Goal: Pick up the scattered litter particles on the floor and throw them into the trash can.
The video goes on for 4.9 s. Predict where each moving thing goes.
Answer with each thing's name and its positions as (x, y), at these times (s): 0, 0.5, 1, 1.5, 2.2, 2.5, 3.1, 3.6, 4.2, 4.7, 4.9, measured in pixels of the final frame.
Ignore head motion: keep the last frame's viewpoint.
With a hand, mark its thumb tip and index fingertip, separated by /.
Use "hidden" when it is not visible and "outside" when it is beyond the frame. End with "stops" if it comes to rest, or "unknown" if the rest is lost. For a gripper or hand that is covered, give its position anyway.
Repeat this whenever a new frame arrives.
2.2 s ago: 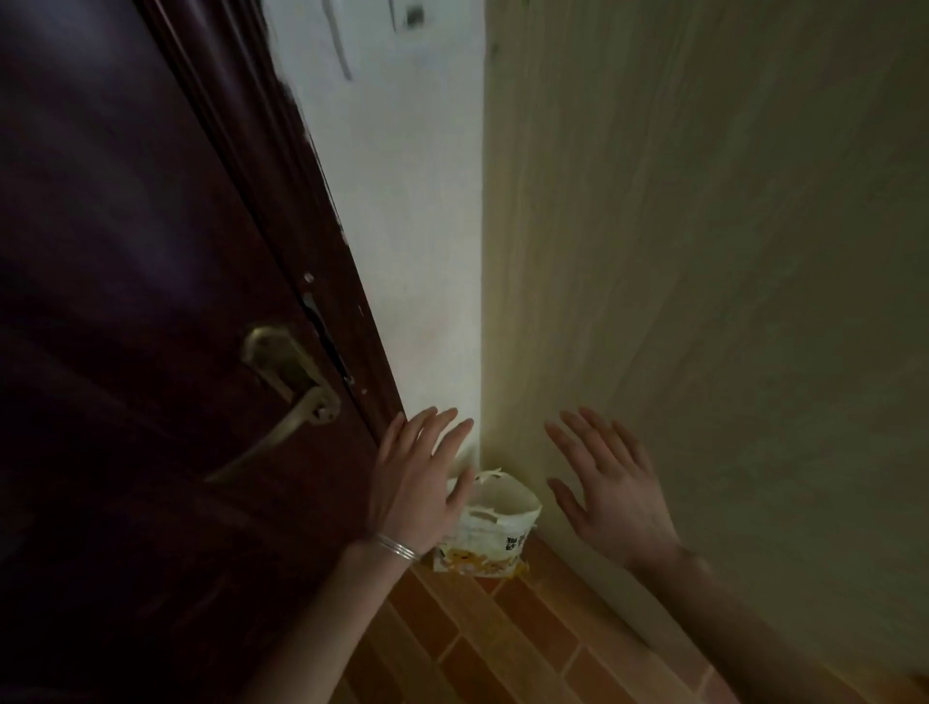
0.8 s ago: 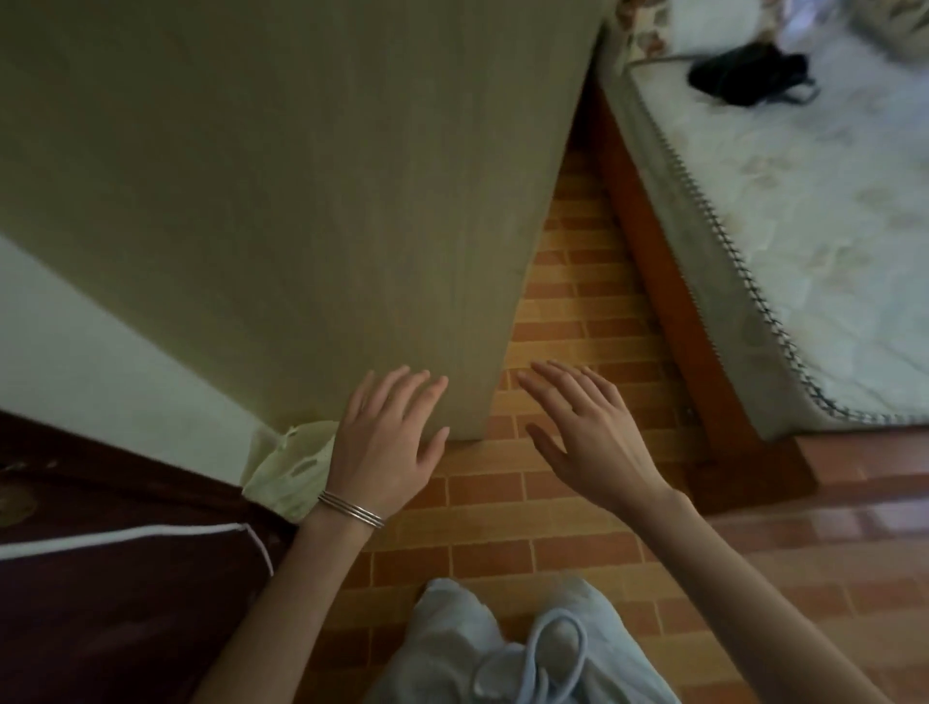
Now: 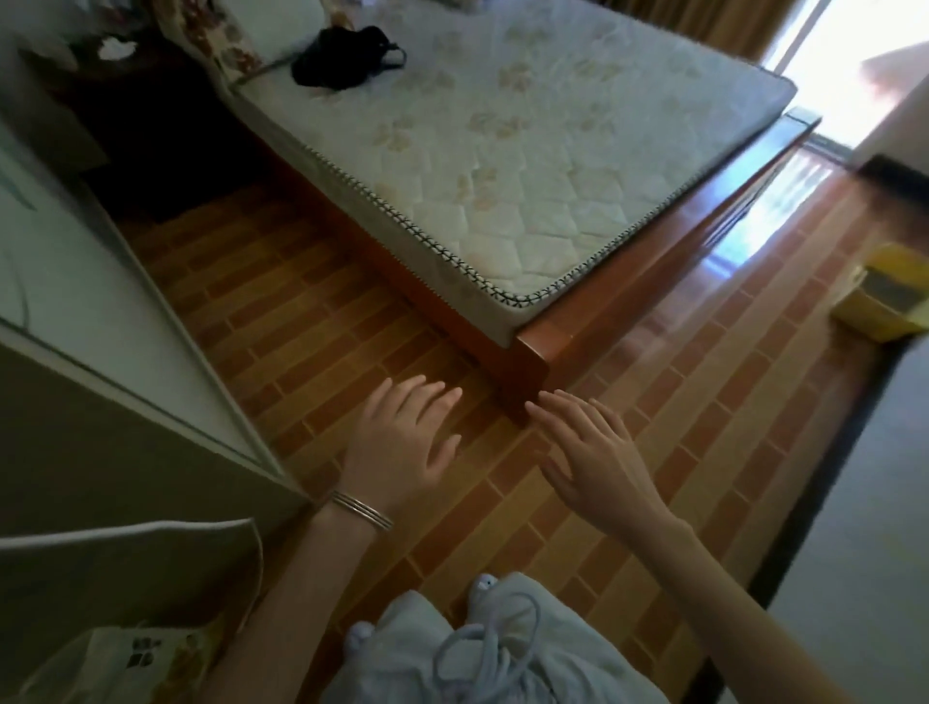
left hand: (456, 434)/(452, 398) (624, 382)/(623, 355) (674, 297)/(681, 284) (709, 253)/(726, 243) (824, 267)/(832, 257) (881, 235)/(882, 228) (920, 179)/(919, 179) outside outside outside outside
right hand: (536, 453)/(529, 406) (697, 429)/(713, 388) (741, 343)/(764, 320) (771, 302)/(794, 282) (885, 321)/(916, 293) outside outside outside outside outside outside

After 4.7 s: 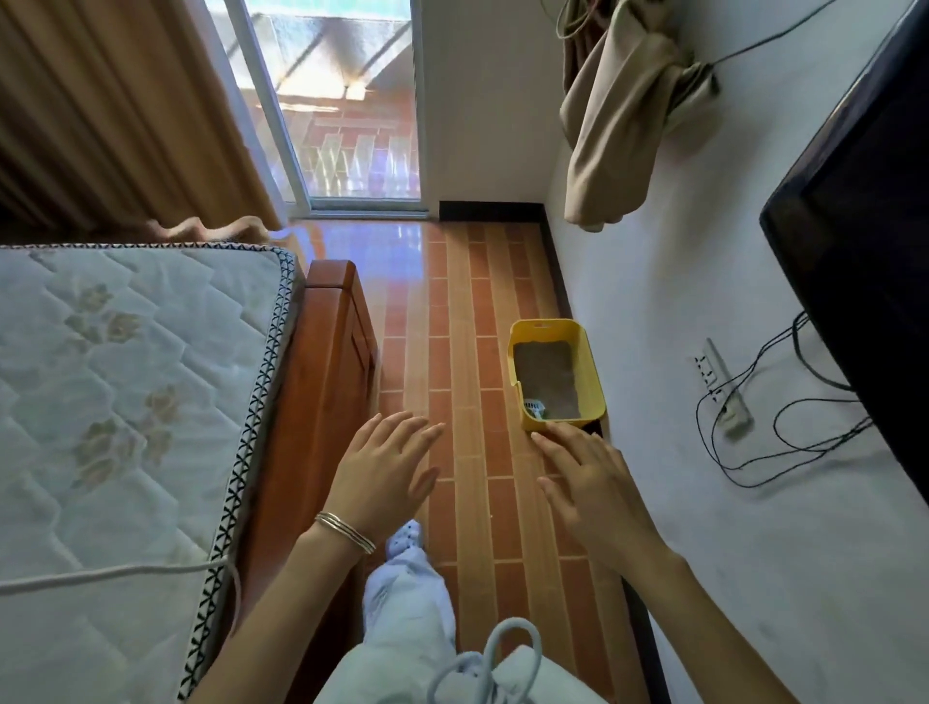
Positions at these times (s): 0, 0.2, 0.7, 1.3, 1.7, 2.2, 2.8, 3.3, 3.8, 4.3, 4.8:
left hand: (436, 469)/(437, 435) (406, 377)/(413, 359) (404, 271)/(409, 264) (465, 186)/(464, 187) (456, 175)/(457, 177) (469, 238)/(470, 239) (475, 326)/(479, 321) (478, 328)/(482, 325) (469, 333)/(478, 331) (469, 336)/(478, 333) (476, 339)/(483, 337)
right hand: (539, 482)/(536, 433) (510, 403)/(508, 357) (487, 283)/(487, 257) (510, 208)/(510, 188) (506, 189)/(506, 174) (500, 249)/(504, 240) (489, 339)/(493, 329) (491, 353)/(495, 345) (491, 350)/(497, 345) (493, 346)/(494, 346) (480, 339)/(481, 338)

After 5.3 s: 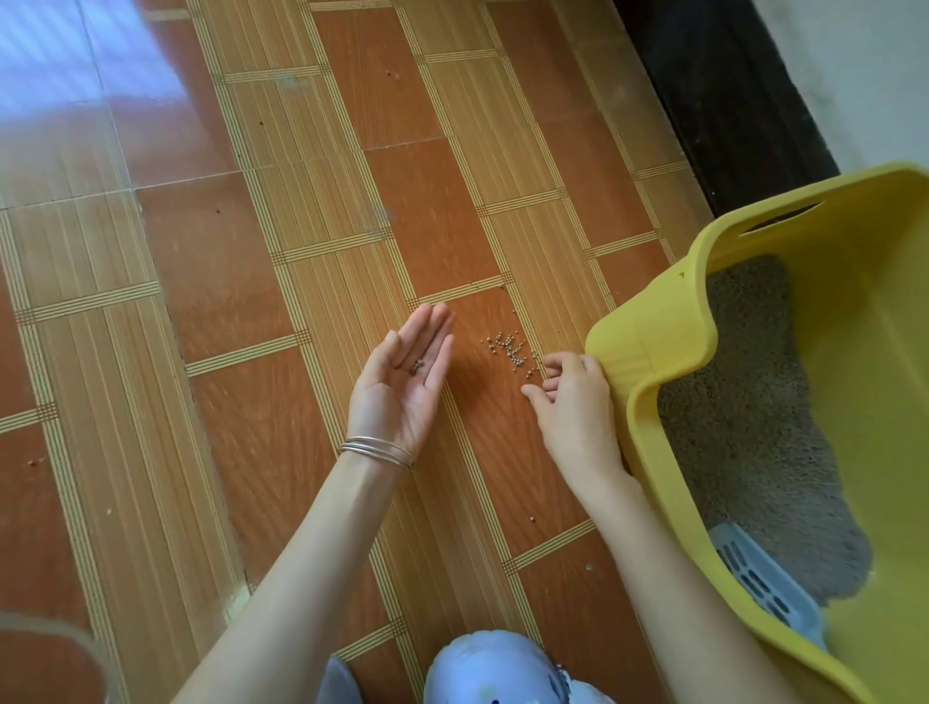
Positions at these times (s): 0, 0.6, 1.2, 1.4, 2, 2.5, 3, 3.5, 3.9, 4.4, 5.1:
gray cat litter granules: (417, 366) (412, 362) (413, 365) (415, 366) (437, 363) (396, 344) (385, 358) (391, 362) (388, 363) (394, 370) (401, 377)
left hand: (406, 330)/(444, 311) (401, 326)/(437, 307) (403, 329)/(440, 309) (405, 331)/(438, 310) (428, 330)/(463, 309) (381, 312)/(412, 287) (369, 325)/(402, 302) (375, 329)/(410, 305) (372, 329)/(407, 306) (378, 336)/(413, 313) (386, 343)/(421, 321)
right hand: (528, 379)/(544, 351) (526, 351)/(529, 326) (486, 359)/(488, 343) (491, 352)/(490, 346) (462, 341)/(457, 336) (511, 298)/(501, 276) (486, 331)/(475, 306) (454, 352)/(490, 304) (490, 348)/(500, 303) (487, 374)/(469, 348) (483, 354)/(484, 347)

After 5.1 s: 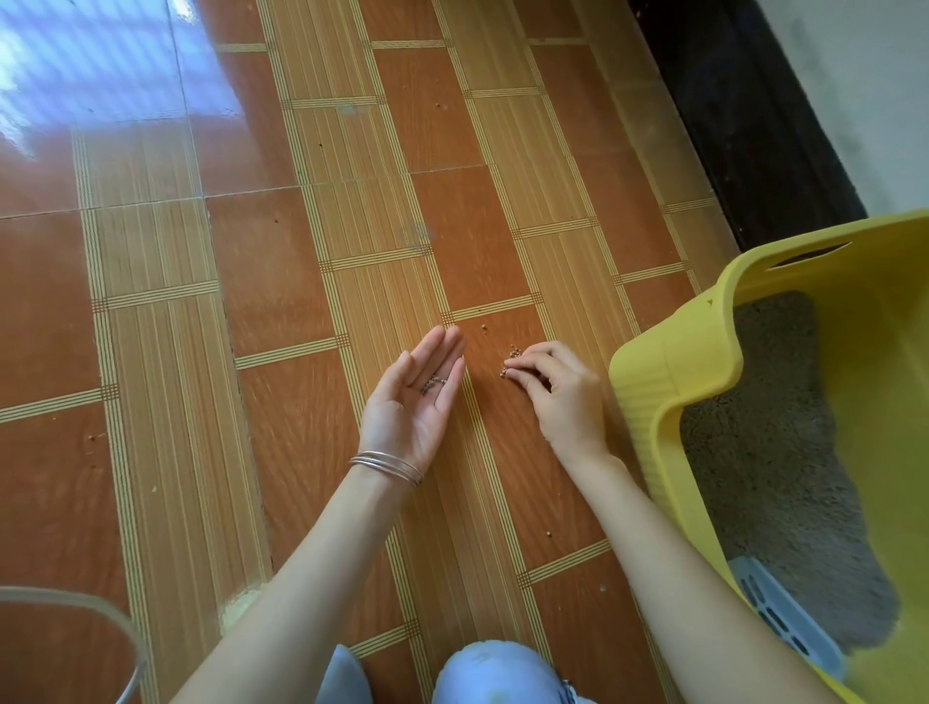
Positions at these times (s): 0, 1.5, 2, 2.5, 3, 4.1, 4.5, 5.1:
right hand: (510, 368)/(511, 362) (499, 372)/(506, 352) (508, 364)/(509, 360) (507, 356)/(501, 352) (500, 328)/(492, 316) (497, 388)/(504, 347) (497, 373)/(496, 366) (488, 362)/(484, 361)

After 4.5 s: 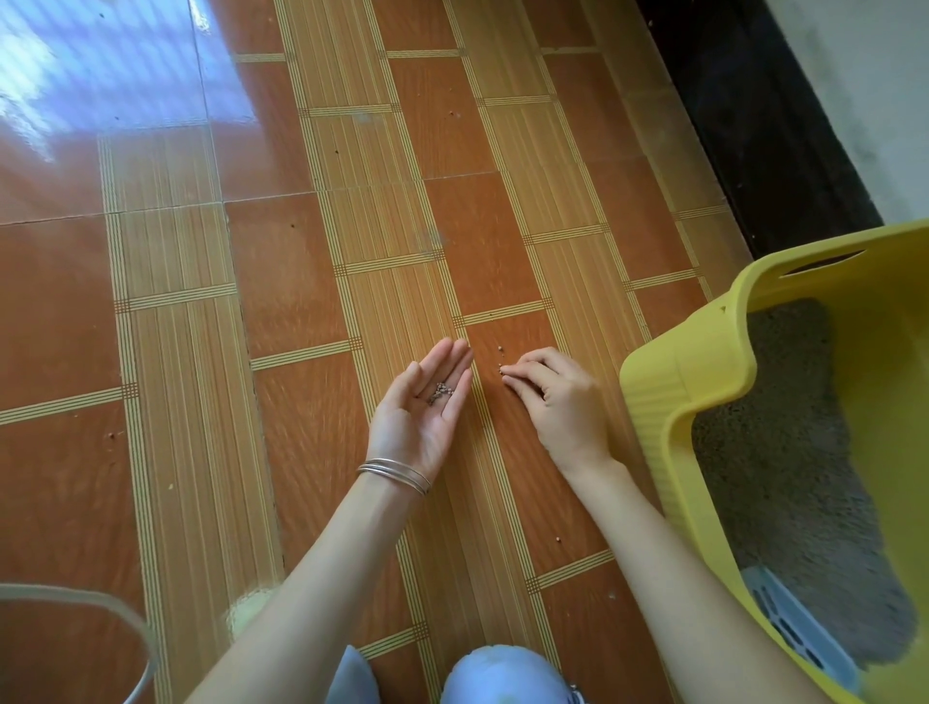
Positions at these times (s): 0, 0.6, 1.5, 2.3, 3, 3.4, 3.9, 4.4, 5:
right hand: (508, 378)/(507, 370) (500, 366)/(495, 365) (502, 381)/(504, 371) (499, 375)/(496, 373) (496, 364)/(494, 364) (535, 363)/(535, 341) (511, 398)/(508, 359) (502, 383)/(500, 357) (503, 377)/(503, 373)

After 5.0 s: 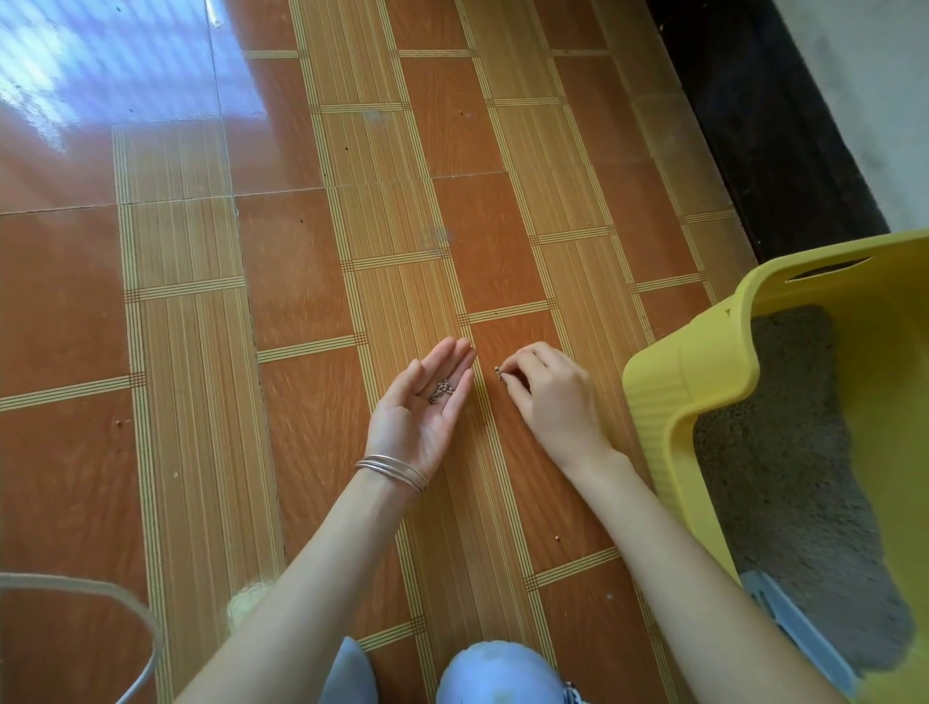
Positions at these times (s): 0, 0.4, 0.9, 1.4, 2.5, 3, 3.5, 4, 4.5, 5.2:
right hand: (506, 376)/(506, 372) (510, 375)/(507, 371) (499, 354)/(487, 347) (503, 381)/(507, 353) (463, 370)/(458, 366) (517, 373)/(507, 352) (527, 392)/(523, 366) (487, 398)/(508, 363) (494, 378)/(495, 375) (484, 361)/(479, 362)

